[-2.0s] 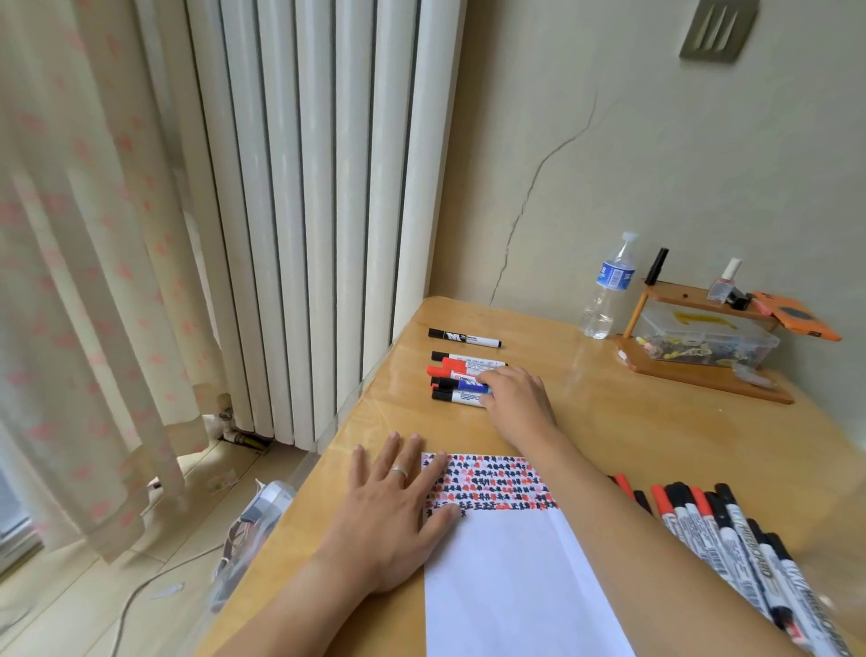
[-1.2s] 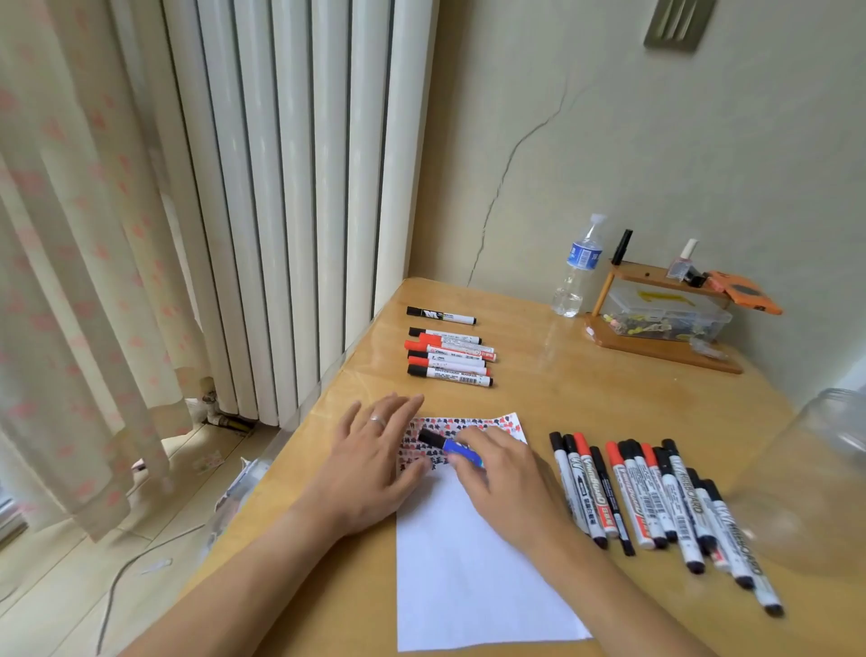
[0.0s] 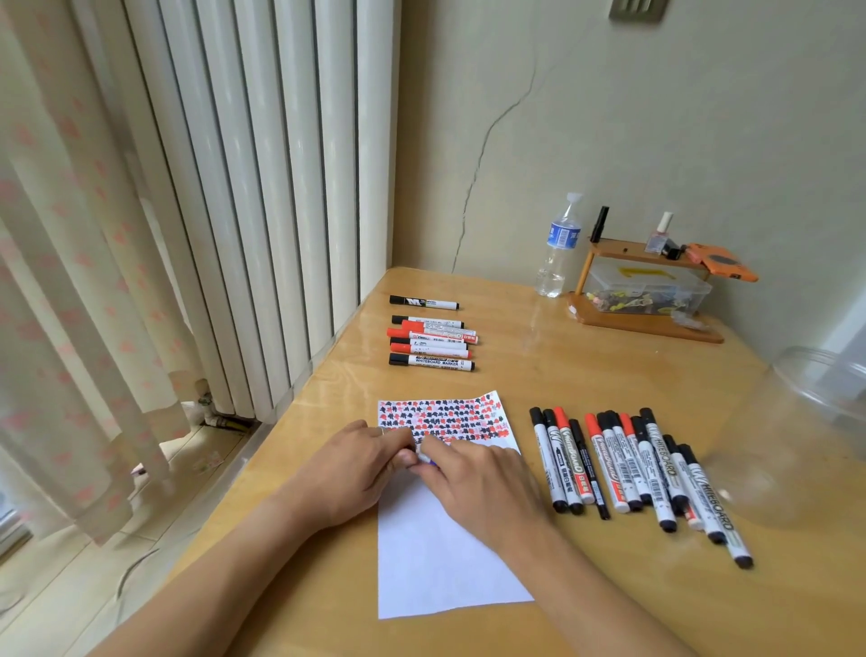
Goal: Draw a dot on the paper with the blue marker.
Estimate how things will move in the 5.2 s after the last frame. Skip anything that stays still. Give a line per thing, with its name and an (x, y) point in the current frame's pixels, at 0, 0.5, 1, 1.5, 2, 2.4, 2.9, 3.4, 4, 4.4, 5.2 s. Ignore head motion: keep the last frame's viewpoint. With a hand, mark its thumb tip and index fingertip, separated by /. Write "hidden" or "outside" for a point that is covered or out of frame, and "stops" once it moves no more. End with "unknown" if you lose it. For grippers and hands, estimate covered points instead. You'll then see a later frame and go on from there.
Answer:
blue and white marker: hidden (458, 446) (462, 437) (472, 450) (484, 437) (475, 432) (475, 432) (476, 432) (476, 432) (480, 432) (485, 432)
black cap of the blue marker: hidden (403, 389) (404, 385) (401, 384) (401, 384) (401, 384) (401, 384) (401, 384) (401, 384) (401, 384) (403, 411)
left hand: (412, 444)/(401, 458) (414, 393)/(418, 387) (402, 393)/(402, 361) (417, 463)/(418, 418) (418, 478)/(415, 415) (416, 478)/(420, 417) (416, 476)/(420, 419) (416, 476)/(420, 419) (417, 476)/(420, 418) (399, 427)/(404, 404) (397, 417)/(410, 407)
right hand: (414, 465)/(437, 462) (458, 451)/(455, 450) (463, 441)/(451, 416) (482, 428)/(460, 400) (446, 432)/(447, 432) (439, 439)/(443, 445) (441, 439)/(441, 444) (440, 440)/(440, 448) (441, 439)/(441, 445) (442, 440)/(442, 444) (461, 419)/(463, 424)

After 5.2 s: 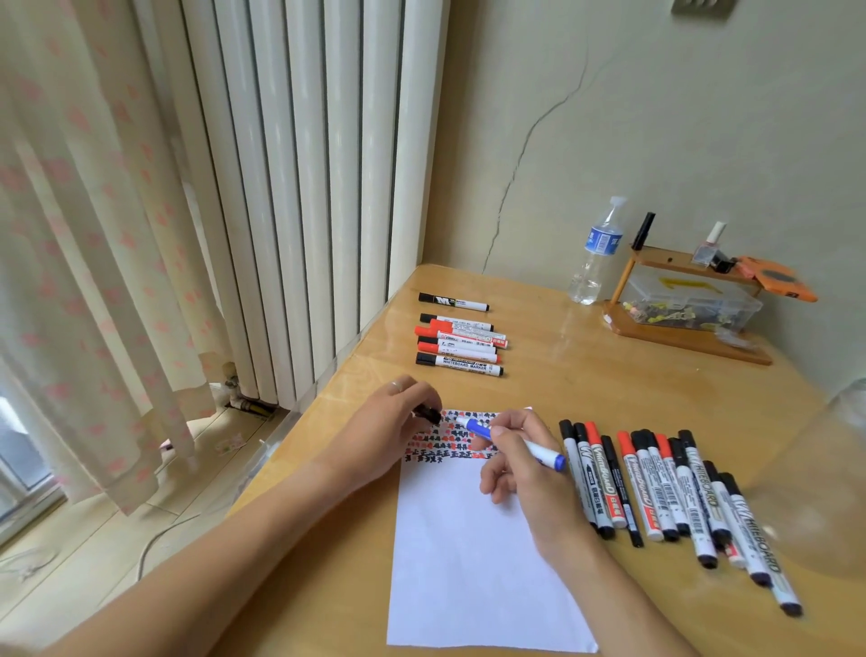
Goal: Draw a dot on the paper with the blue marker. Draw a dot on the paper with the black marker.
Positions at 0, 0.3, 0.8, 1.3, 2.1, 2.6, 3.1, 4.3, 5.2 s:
blue and white marker: (514, 443) (505, 452) (492, 448) (482, 462) (482, 475) (552, 508) outside hidden hidden
black cap of the blue marker: (429, 413) (430, 425) (433, 435) (438, 444) (443, 450) (527, 479) outside hidden hidden
left hand: (422, 419)/(436, 410) (424, 432)/(437, 420) (434, 440)/(444, 429) (437, 444)/(452, 427) (438, 450)/(454, 437) (492, 471)/(509, 452) outside outside (422, 406)/(431, 392)
right hand: (489, 428)/(491, 433) (484, 441)/(480, 442) (476, 437)/(475, 423) (476, 479)/(477, 459) (475, 464)/(479, 478) (554, 509)/(580, 537) outside outside (472, 419)/(474, 427)

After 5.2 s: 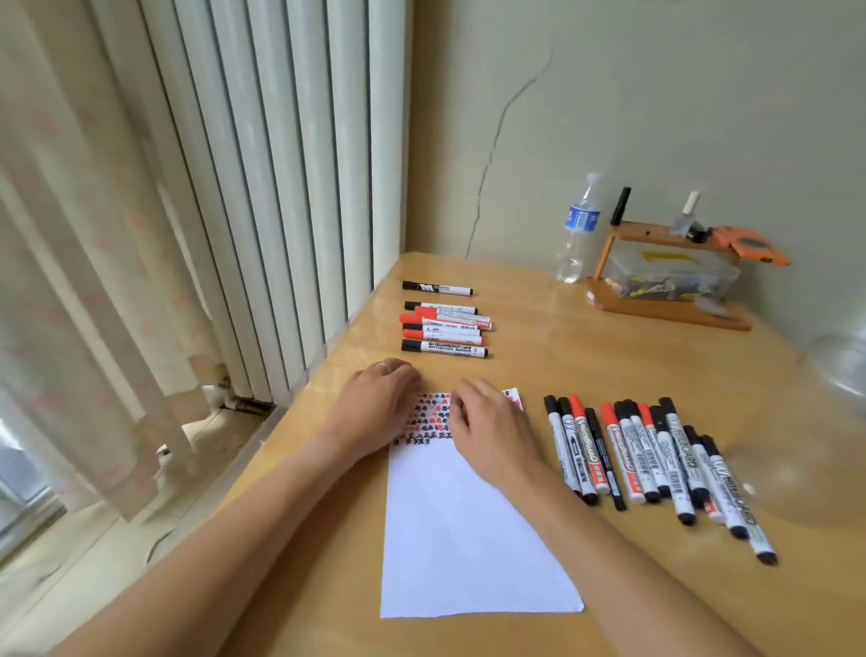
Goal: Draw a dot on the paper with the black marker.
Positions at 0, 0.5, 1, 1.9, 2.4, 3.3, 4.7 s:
black and white marker: (447, 348) (446, 350) (446, 387) (446, 400) (453, 398) (467, 416) (487, 422)
black cap of the black marker: (411, 345) (410, 348) (426, 380) (415, 377) (410, 376) stops
left hand: (408, 391)/(417, 378) (411, 350)/(415, 339) (425, 386)/(437, 381) (433, 376)/(428, 394) (412, 376)/(419, 369) (411, 440)/(412, 404) (418, 450)/(420, 405)
right hand: (457, 400)/(459, 407) (460, 404)/(461, 411) (449, 399)/(453, 386) (435, 402)/(450, 407) (444, 396)/(459, 406) (465, 404)/(445, 393) (448, 424)/(454, 430)

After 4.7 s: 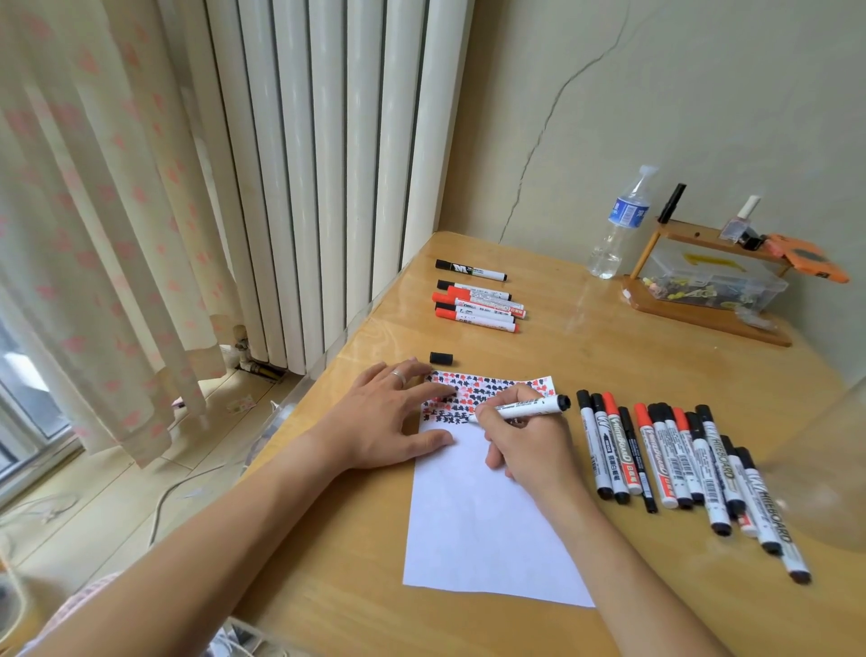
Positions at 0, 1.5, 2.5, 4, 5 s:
black and white marker: (522, 409) (527, 407) (511, 410) (500, 430) hidden
black cap of the black marker: (441, 358) (441, 358) (441, 374) (462, 410) (563, 395)
left hand: (450, 430)/(452, 385) (451, 430)/(454, 388) (421, 377)/(440, 367) (462, 411)/(472, 404) (451, 420)/(455, 375)
right hand: (482, 408)/(487, 414) (485, 404)/(491, 413) (492, 389)/(490, 390) (480, 422)/(492, 426) (566, 444)/(566, 413)

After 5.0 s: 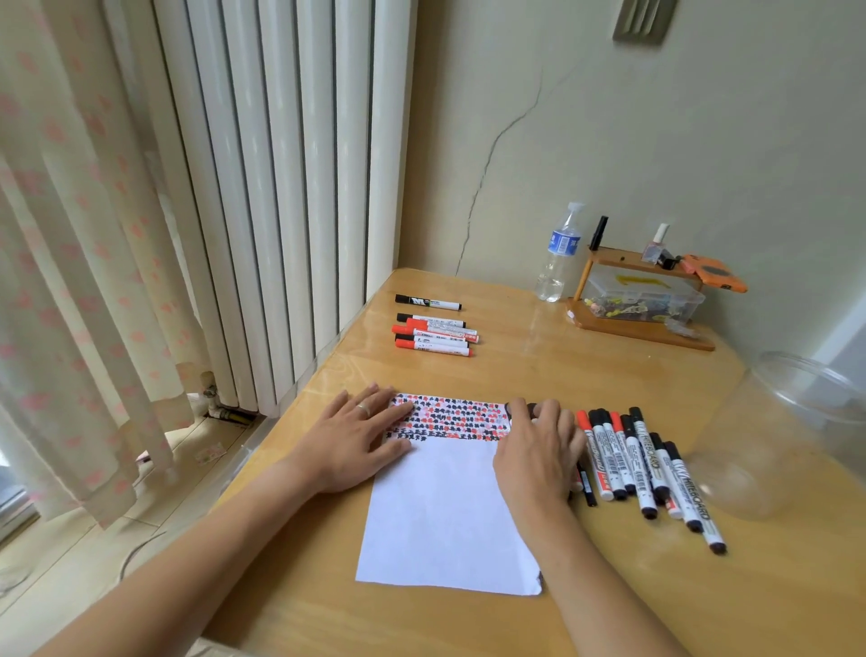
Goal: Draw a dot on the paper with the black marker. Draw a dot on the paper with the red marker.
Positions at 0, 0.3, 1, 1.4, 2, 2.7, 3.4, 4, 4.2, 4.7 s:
black cap of the black marker: (511, 409) (520, 410) (540, 412) stops
red and white marker: (434, 347) (434, 347) (434, 347) (434, 347) (427, 346) (426, 379) (441, 433) (445, 434) (451, 427) (453, 425)
red marker cap: (405, 343) (405, 343) (405, 343) (405, 343) (403, 343) (401, 375) (429, 428) (424, 415) (412, 384) (406, 377)
left hand: (409, 439)/(413, 399) (408, 438)/(414, 397) (402, 419)/(411, 394) (387, 383)/(389, 362) (385, 381)/(388, 363) (395, 381)/(400, 350) (426, 419)/(422, 432) (421, 411)/(420, 419) (412, 385)/(416, 379) (408, 378)/(412, 351)
right hand: (517, 454)/(515, 425) (541, 443)/(528, 417) (436, 445)/(433, 418) (427, 439)/(430, 423) (453, 360)/(437, 342) (449, 391)/(438, 382) (435, 436)/(438, 434) (428, 431)/(446, 432) (439, 423)/(455, 429) (444, 423)/(458, 432)

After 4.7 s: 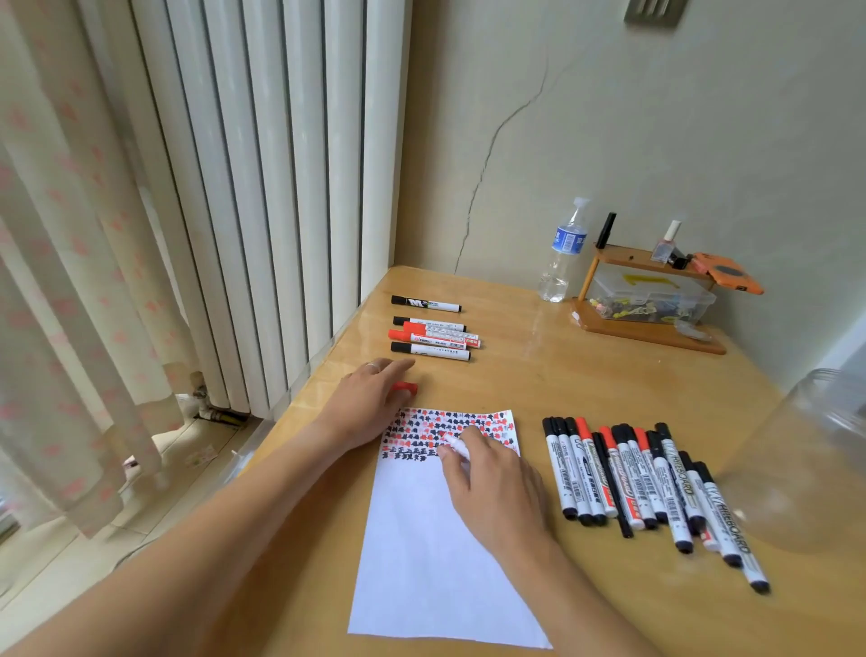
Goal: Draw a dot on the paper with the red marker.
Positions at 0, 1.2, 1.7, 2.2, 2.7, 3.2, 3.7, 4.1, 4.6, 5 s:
red and white marker: (457, 444) (494, 447) (485, 447) (486, 446) (486, 445) (487, 445) (488, 443) (478, 451) (473, 443) (462, 449)
red marker cap: (406, 387) (405, 387) (405, 387) (405, 387) (405, 387) (405, 387) (405, 387) (405, 387) (409, 393) (411, 432)
left hand: (408, 389)/(412, 359) (422, 495)/(426, 426) (422, 497)/(424, 426) (422, 495)/(424, 425) (422, 495)/(424, 425) (421, 494)/(424, 425) (420, 493)/(424, 425) (408, 431)/(413, 380) (402, 385)/(412, 380) (391, 419)/(407, 417)
right hand: (448, 443)/(463, 451) (462, 439)/(456, 439) (449, 456)/(455, 463) (451, 454)/(458, 462) (449, 454)/(455, 462) (451, 453)/(459, 461) (450, 450)/(457, 459) (452, 443)/(448, 434) (454, 433)/(456, 429) (445, 443)/(446, 437)

